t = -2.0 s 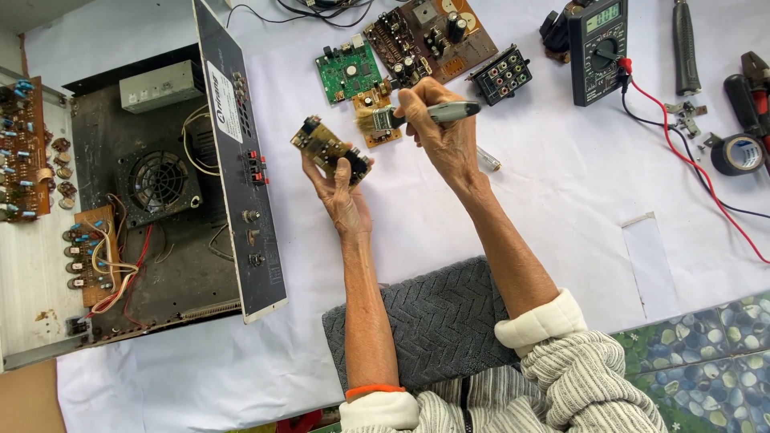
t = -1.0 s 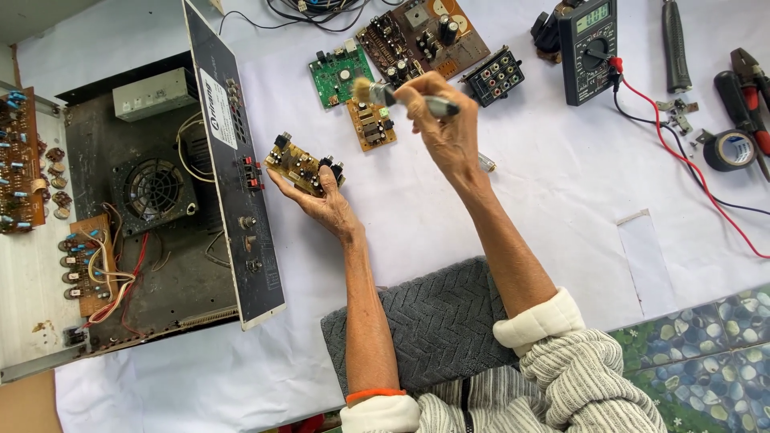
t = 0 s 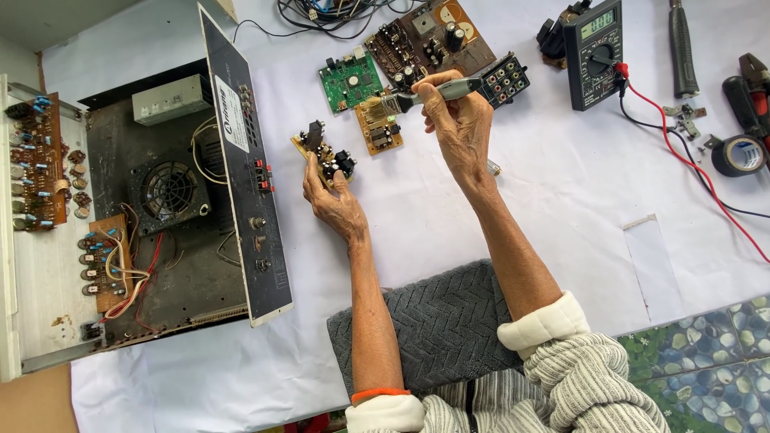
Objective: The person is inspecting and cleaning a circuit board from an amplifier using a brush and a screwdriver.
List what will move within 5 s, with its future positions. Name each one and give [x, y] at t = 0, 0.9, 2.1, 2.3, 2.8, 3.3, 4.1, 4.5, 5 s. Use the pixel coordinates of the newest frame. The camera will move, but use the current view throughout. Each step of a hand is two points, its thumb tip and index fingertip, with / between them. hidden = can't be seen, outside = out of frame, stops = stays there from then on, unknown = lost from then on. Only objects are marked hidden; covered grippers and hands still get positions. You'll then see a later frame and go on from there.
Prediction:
paint brush with dark handle: [427, 95] [429, 90] [436, 81] [478, 60] [533, 38] [407, 132] [427, 89] [428, 88] [393, 142]
small orange circuit board with green jack: [379, 126] [379, 126] [379, 126] [379, 126] [379, 126] [379, 127] [360, 138] [360, 138] [354, 126]
left hand: [335, 168]/[313, 155] [342, 171]/[335, 160] [348, 170]/[343, 156] [341, 173]/[338, 158] [330, 174]/[330, 159] [318, 178]/[315, 163] [330, 173]/[324, 159] [336, 172]/[325, 160] [330, 175]/[320, 160]
right hand: [424, 84]/[414, 96] [434, 72]/[422, 86] [448, 68]/[440, 73] [490, 55]/[480, 54] [545, 52]/[527, 45] [377, 134]/[384, 116] [399, 84]/[397, 62] [407, 86]/[394, 75] [367, 152]/[354, 122]

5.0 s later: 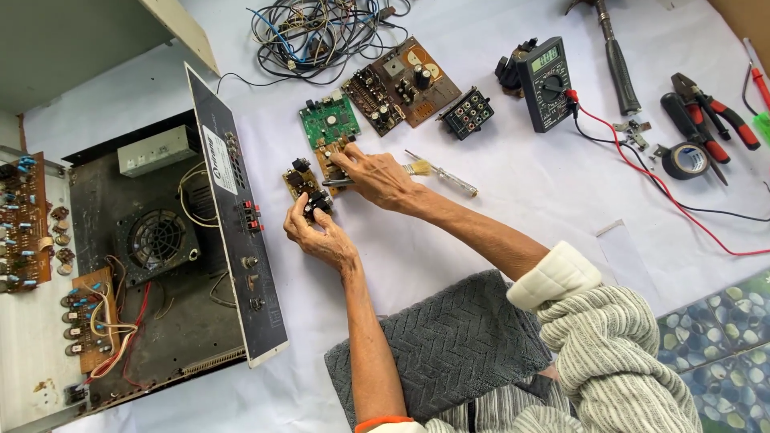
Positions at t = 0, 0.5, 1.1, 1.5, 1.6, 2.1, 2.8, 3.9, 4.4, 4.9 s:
paint brush with dark handle: [375, 176] [372, 161] [480, 93] [496, 130] [499, 131] [409, 120] [398, 200] [429, 162] [426, 154] [418, 152]
small orange circuit board with green jack: [337, 164] [326, 148] stops
dark brown rectangular circuit board: [374, 101] [374, 101] [374, 101] [374, 101] [374, 101] [376, 97] [345, 178] [354, 197] stops
black RCA socket block: [467, 113] [467, 113] [467, 113] [474, 118] [481, 116] [488, 122] stops
left hand: [317, 211]/[306, 197] [318, 211]/[311, 196] [318, 211]/[314, 198] [316, 212]/[314, 196] [316, 212]/[314, 196] [315, 211]/[316, 196] [327, 207]/[333, 176] [342, 203]/[336, 181] [337, 208]/[328, 190] [328, 206]/[348, 181]
right hand: [351, 186]/[337, 159] [348, 161]/[339, 139] [445, 94]/[454, 81] [453, 141]/[471, 107] [461, 141]/[476, 107] [387, 122]/[383, 104] [377, 208]/[366, 190] [418, 131]/[400, 154] [442, 112]/[410, 131] [433, 119]/[406, 143]

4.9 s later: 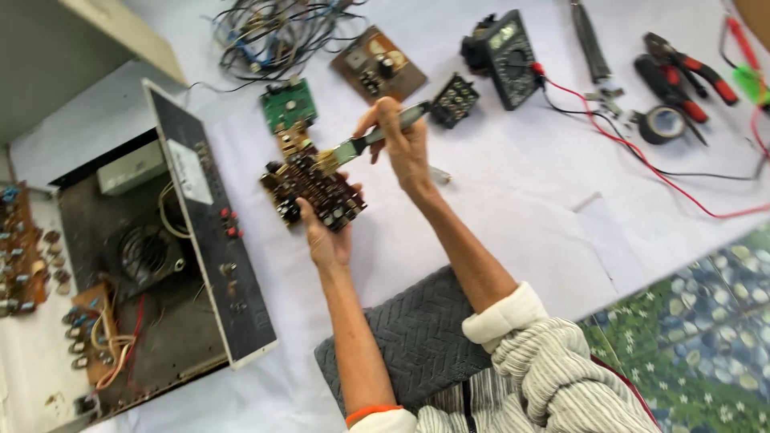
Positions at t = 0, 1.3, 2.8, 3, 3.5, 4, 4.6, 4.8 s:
paint brush with dark handle: [371, 137] [333, 162] [371, 146] [391, 144] [444, 144] [454, 159] [465, 176] [465, 176]
clear-handled tester screwdriver: [436, 174] [436, 174] [436, 174] [436, 174] [436, 174] [388, 148] [351, 142] [355, 136]
right hand: [380, 102]/[360, 129] [320, 145]/[326, 165] [353, 126]/[359, 146] [360, 121]/[363, 132] [411, 150]/[422, 129] [396, 157]/[407, 149] [363, 137]/[365, 127] [373, 118]/[371, 119]

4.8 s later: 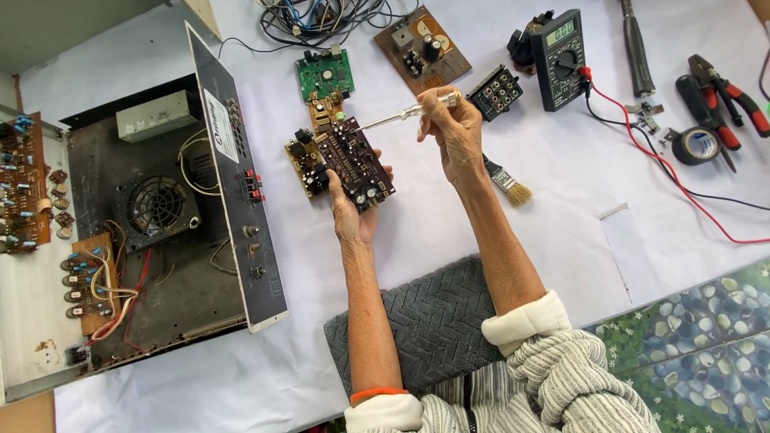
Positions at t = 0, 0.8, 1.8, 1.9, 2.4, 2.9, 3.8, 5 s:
dark brown rectangular circuit board: [355, 165] [355, 161] [355, 160] [355, 161] [361, 153] [365, 152] [366, 153] [373, 155]
clear-handled tester screwdriver: [410, 112] [407, 92] [402, 92] [403, 92] [428, 95] [444, 97] [424, 105] [390, 117]
left hand: [329, 170]/[355, 148] [329, 168]/[363, 148] [329, 169]/[361, 147] [329, 169]/[361, 146] [337, 169]/[350, 145] [357, 175]/[344, 152] [343, 173]/[343, 153] [330, 170]/[360, 155]
right hand: [426, 97]/[421, 99] [436, 86]/[430, 103] [431, 86]/[424, 104] [431, 86]/[425, 104] [442, 82]/[432, 97] [456, 82]/[445, 93] [442, 83]/[432, 94] [397, 109]/[401, 115]

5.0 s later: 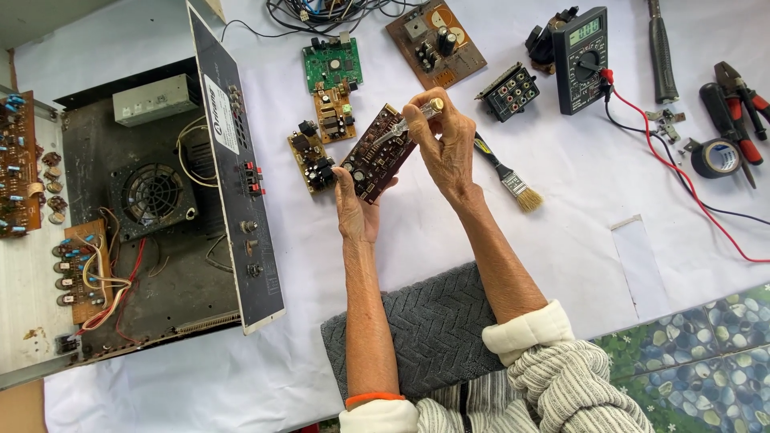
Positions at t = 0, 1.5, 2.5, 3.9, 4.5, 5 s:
clear-handled tester screwdriver: [407, 124] [400, 134] [390, 136] [394, 142] [393, 142] [389, 146]
right hand: [407, 106]/[411, 113] [403, 112]/[402, 126] [389, 118]/[392, 126] [387, 122]/[396, 129] [383, 125]/[393, 131] [376, 129]/[389, 133]

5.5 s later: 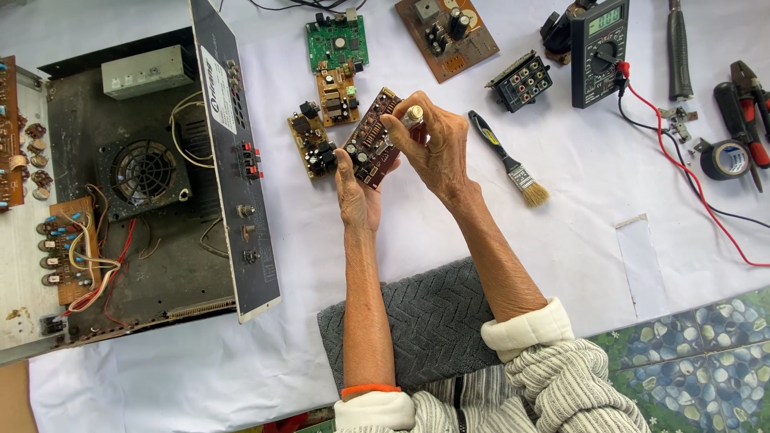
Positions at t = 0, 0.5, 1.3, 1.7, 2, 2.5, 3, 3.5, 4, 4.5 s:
clear-handled tester screwdriver: [396, 135] [401, 131] [391, 141] [387, 144] [382, 150] [405, 129] [441, 105] [454, 93] [461, 87] [454, 86]
left hand: [334, 150]/[359, 130] [334, 151]/[361, 134] [332, 149]/[362, 135] [332, 149]/[359, 134] [334, 150]/[356, 136] [334, 153]/[362, 134] [334, 155]/[359, 135] [335, 150]/[357, 128] [352, 161]/[359, 132] [346, 156]/[362, 137]
right hand: [383, 115]/[396, 123] [392, 111]/[403, 120] [380, 121]/[389, 128] [371, 130]/[380, 136] [363, 139]/[369, 146] [399, 110]/[404, 122] [450, 79]/[444, 97] [463, 73]/[458, 84] [470, 72]/[463, 82] [464, 73]/[455, 80]

